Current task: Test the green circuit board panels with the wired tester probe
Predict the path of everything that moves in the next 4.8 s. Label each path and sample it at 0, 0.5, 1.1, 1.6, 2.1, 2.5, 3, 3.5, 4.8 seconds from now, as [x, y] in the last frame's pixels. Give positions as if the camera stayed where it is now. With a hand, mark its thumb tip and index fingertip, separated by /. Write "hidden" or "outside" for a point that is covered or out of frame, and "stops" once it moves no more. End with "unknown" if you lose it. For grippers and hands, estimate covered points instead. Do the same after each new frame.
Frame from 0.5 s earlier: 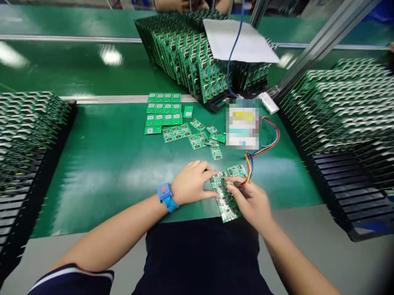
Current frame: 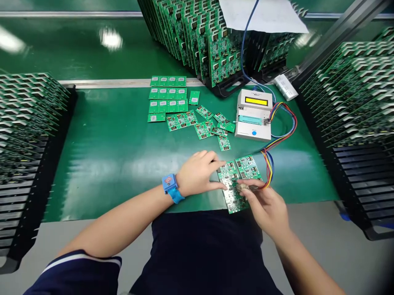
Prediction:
tester probe with multicolored wires: [251, 188] [249, 189] [249, 190] [249, 191] [248, 191] [249, 192] [250, 191] [250, 192] [254, 205]
left hand: [228, 190]/[225, 163] [228, 190]/[225, 163] [228, 185]/[232, 164] [228, 186]/[230, 163] [226, 185]/[229, 164] [226, 186]/[229, 164] [227, 186]/[229, 163] [228, 187]/[232, 158] [228, 189]/[229, 163]
right hand: [245, 190]/[242, 184] [242, 190]/[236, 183] [240, 190]/[236, 183] [242, 191]/[237, 184] [243, 192]/[238, 185] [243, 193]/[239, 186] [242, 192]/[238, 186] [242, 191]/[238, 185] [246, 205]/[242, 198]

